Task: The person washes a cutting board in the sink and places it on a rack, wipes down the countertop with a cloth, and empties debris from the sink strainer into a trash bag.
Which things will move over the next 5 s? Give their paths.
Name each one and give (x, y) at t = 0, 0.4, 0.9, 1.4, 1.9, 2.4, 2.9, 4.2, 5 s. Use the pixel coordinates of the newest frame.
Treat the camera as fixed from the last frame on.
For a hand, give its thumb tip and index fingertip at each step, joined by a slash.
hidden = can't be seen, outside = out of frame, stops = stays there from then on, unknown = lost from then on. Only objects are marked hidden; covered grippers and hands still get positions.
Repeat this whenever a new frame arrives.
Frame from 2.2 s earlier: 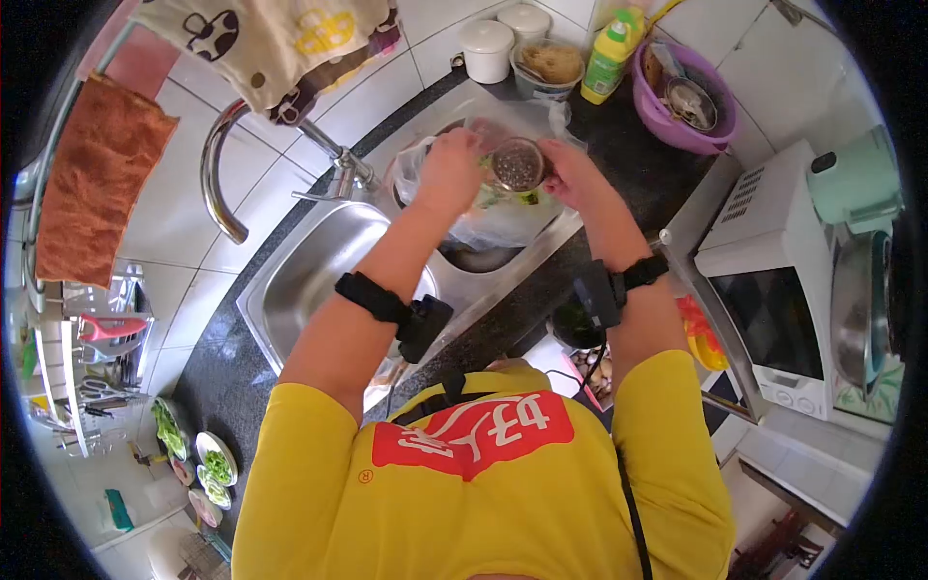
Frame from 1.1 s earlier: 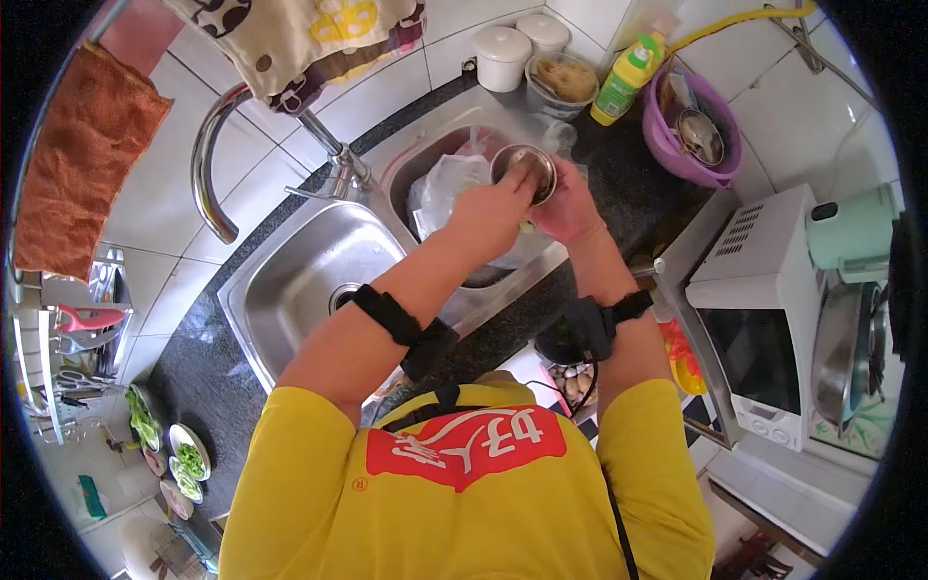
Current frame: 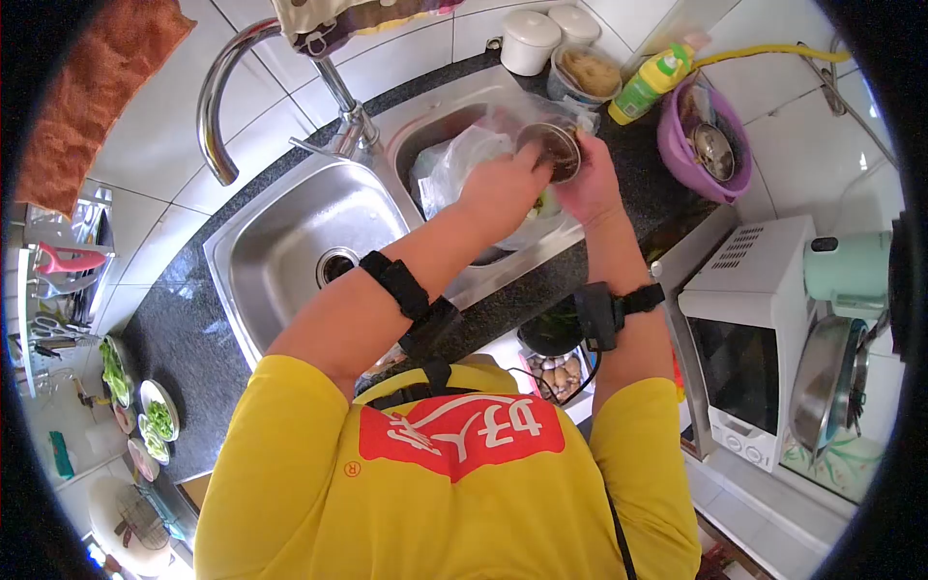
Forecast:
metal sink strainer basket: (548, 152) (548, 148) (554, 157) (568, 142) (563, 152) (550, 151) (547, 148) (560, 153) (461, 170)
left hand: (524, 191)/(550, 162) (519, 200)/(534, 168) (536, 186)/(553, 166) (507, 197)/(513, 182) (554, 210)/(578, 162) (532, 192)/(543, 154) (528, 198)/(528, 165) (505, 222)/(506, 204) (316, 215)/(348, 229)
right hand: (578, 129)/(549, 121) (558, 136)/(543, 121) (575, 139)/(549, 123) (597, 134)/(572, 112) (594, 139)/(557, 113) (581, 137)/(548, 115) (575, 132)/(546, 115) (551, 159)/(579, 135) (489, 174)/(494, 127)

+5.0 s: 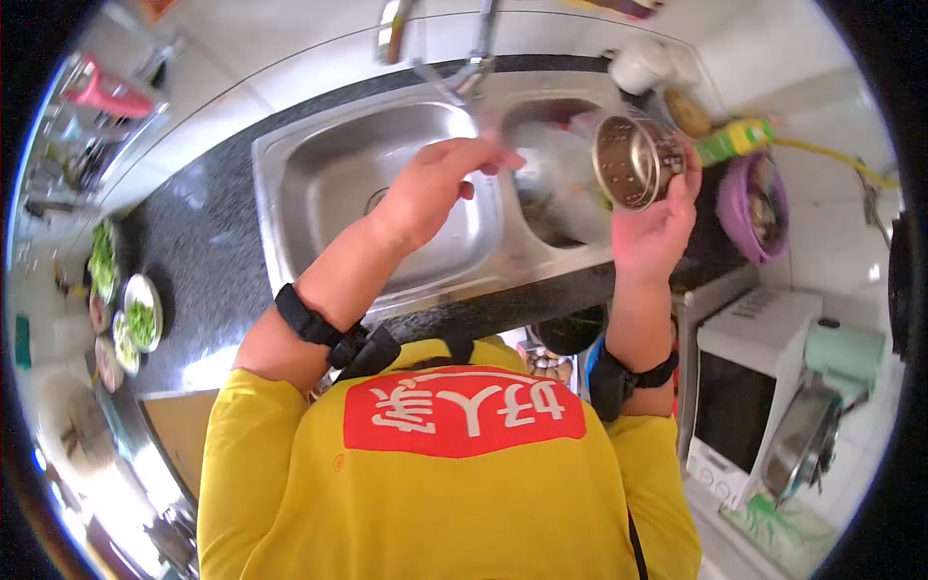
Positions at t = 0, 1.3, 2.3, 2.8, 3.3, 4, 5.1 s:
metal sink strainer basket: (635, 159) (382, 210) (382, 221) (382, 221) (382, 221) (382, 221) hidden
left hand: (487, 138)/(508, 166) (367, 220)/(370, 228) (397, 283)/(392, 269) (338, 489)/(329, 486) (371, 538)/(370, 536) (445, 551)/(445, 549) (404, 551)/(404, 553)
right hand: (682, 176)/(681, 141) (461, 230)/(453, 219) (411, 189)/(401, 190) (420, 328)/(404, 317) (418, 444)/(403, 429) (401, 444)/(392, 435) (421, 423)/(425, 419)

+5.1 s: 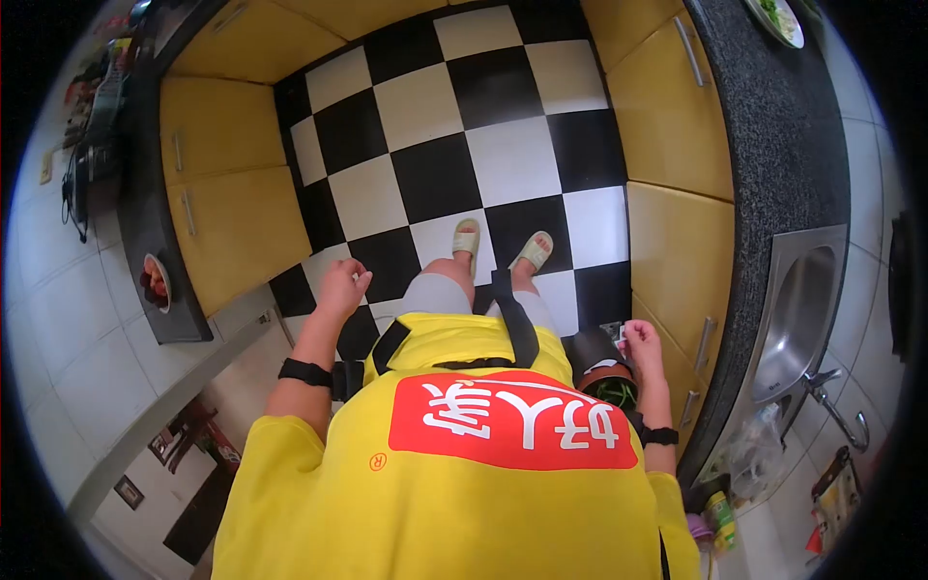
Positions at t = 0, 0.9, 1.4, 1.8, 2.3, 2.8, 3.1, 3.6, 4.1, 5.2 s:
left hand: (369, 277)/(361, 274) (378, 201)/(374, 201) (385, 169)/(383, 168) (395, 159)/(393, 157) (409, 147)/(402, 145) (427, 138)/(421, 137) (431, 137)/(427, 137) (452, 144)/(448, 145) (487, 195)/(485, 190) (779, 481)/(784, 478)
right hand: (625, 324)/(625, 325) (585, 183)/(590, 183) (585, 186)/(592, 178) (581, 190)/(584, 180) (569, 178)/(579, 178) (532, 172)/(534, 168) (530, 170)/(533, 166) (532, 173)/(535, 168) (540, 213)/(539, 204) (726, 539)/(735, 524)

